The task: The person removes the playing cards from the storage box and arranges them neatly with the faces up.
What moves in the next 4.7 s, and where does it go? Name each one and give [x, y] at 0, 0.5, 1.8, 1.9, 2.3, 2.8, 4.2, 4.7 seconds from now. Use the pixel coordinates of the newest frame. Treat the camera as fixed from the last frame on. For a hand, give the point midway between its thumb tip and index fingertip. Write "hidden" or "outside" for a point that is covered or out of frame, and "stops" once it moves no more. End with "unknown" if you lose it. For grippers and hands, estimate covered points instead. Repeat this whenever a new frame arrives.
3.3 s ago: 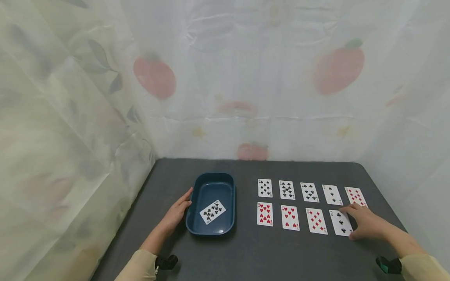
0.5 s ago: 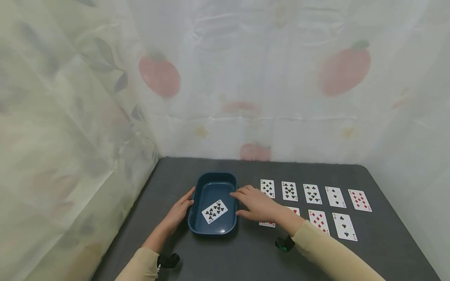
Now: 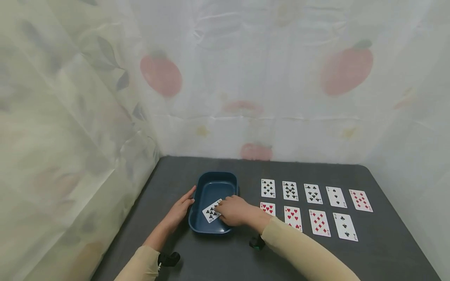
ten of clubs playing card: [214, 211] [213, 210] [211, 213] [211, 213] [211, 213] [212, 214] [211, 221] hidden
right hand: [212, 216] [208, 218] [206, 222] [205, 221] [206, 215] [209, 216] [207, 222] unknown

